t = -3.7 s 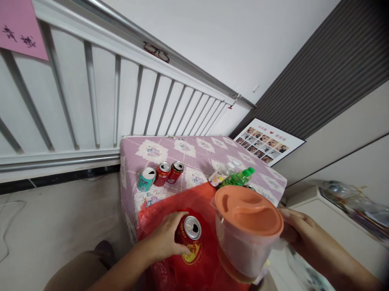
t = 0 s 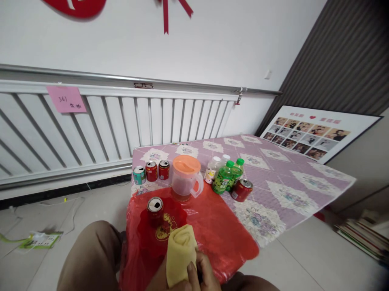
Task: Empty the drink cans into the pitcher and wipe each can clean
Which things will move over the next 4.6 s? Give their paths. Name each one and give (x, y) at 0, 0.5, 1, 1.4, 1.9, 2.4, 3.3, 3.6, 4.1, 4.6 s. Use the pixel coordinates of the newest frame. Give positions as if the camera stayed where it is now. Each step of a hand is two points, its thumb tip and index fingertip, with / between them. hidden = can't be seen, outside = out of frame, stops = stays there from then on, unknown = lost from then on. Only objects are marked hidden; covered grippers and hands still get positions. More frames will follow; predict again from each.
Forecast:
folded yellow cloth: (181, 255) (187, 259) (191, 242) (175, 233) (180, 243) (175, 241) stops
left hand: (187, 273)/(193, 247) (184, 283)/(181, 236) (149, 215)/(144, 195) (158, 211)/(151, 193) (160, 221)/(158, 196) (160, 226)/(159, 201) (155, 225)/(166, 199) (158, 226)/(162, 197) (160, 221)/(158, 197) (155, 223)/(161, 196)

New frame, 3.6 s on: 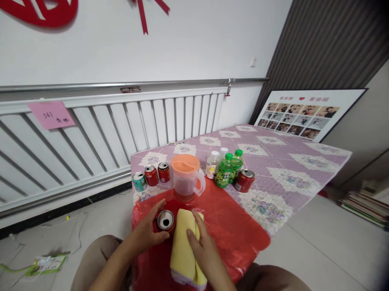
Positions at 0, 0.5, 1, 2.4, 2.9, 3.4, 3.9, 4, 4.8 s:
folded yellow cloth: (187, 247) (186, 249) (186, 248) (186, 247) (185, 240) (187, 243) (188, 246) (188, 243) (185, 238)
left hand: (164, 232)/(165, 201) (166, 227)/(161, 202) (161, 230)/(164, 200) (164, 225)/(161, 200) (164, 228)/(161, 199) (159, 229)/(163, 199) (161, 226)/(162, 200) (159, 227)/(162, 199) (157, 227)/(164, 200)
right hand: (188, 228)/(192, 210) (186, 231)/(188, 213) (185, 228)/(187, 211) (184, 228)/(186, 210) (186, 222)/(187, 205) (185, 225)/(185, 207) (184, 228)/(184, 210) (185, 225)/(185, 207) (184, 220)/(185, 203)

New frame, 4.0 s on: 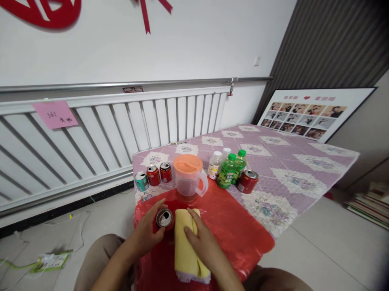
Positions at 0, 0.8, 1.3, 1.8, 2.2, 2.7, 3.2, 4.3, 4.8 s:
folded yellow cloth: (190, 245) (188, 239) (190, 240) (189, 244) (185, 253) (185, 252) (188, 252) stops
left hand: (161, 228)/(165, 200) (159, 228)/(167, 200) (162, 230)/(162, 200) (163, 229)/(164, 203) (167, 227)/(164, 204) (158, 235)/(164, 204) (164, 239)/(166, 205) (166, 233)/(164, 204) (162, 235)/(163, 206)
right hand: (187, 226)/(188, 208) (186, 222)/(187, 204) (187, 223)/(187, 204) (185, 226)/(184, 208) (186, 238)/(187, 217) (186, 238)/(187, 218) (188, 238)/(191, 218) stops

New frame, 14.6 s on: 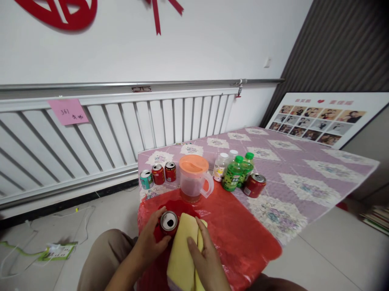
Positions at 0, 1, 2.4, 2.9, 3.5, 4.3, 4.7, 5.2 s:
red drink can: (167, 225) (167, 225) (167, 224) (168, 225) (167, 225) (168, 226) (167, 225) (230, 207)
folded yellow cloth: (186, 252) (187, 252) (205, 250) (221, 245) (219, 239) (223, 241) stops
left hand: (165, 235)/(165, 208) (166, 234)/(165, 207) (166, 233)/(166, 207) (165, 234)/(166, 210) (163, 233)/(166, 210) (166, 233)/(167, 211) (165, 227)/(168, 206) (227, 212)/(229, 189)
right hand: (190, 235)/(195, 218) (189, 236)/(194, 219) (207, 241)/(213, 219) (219, 231)/(222, 212) (210, 243)/(206, 221) (250, 213)/(246, 208) (265, 215)/(258, 212) (260, 215)/(255, 207)

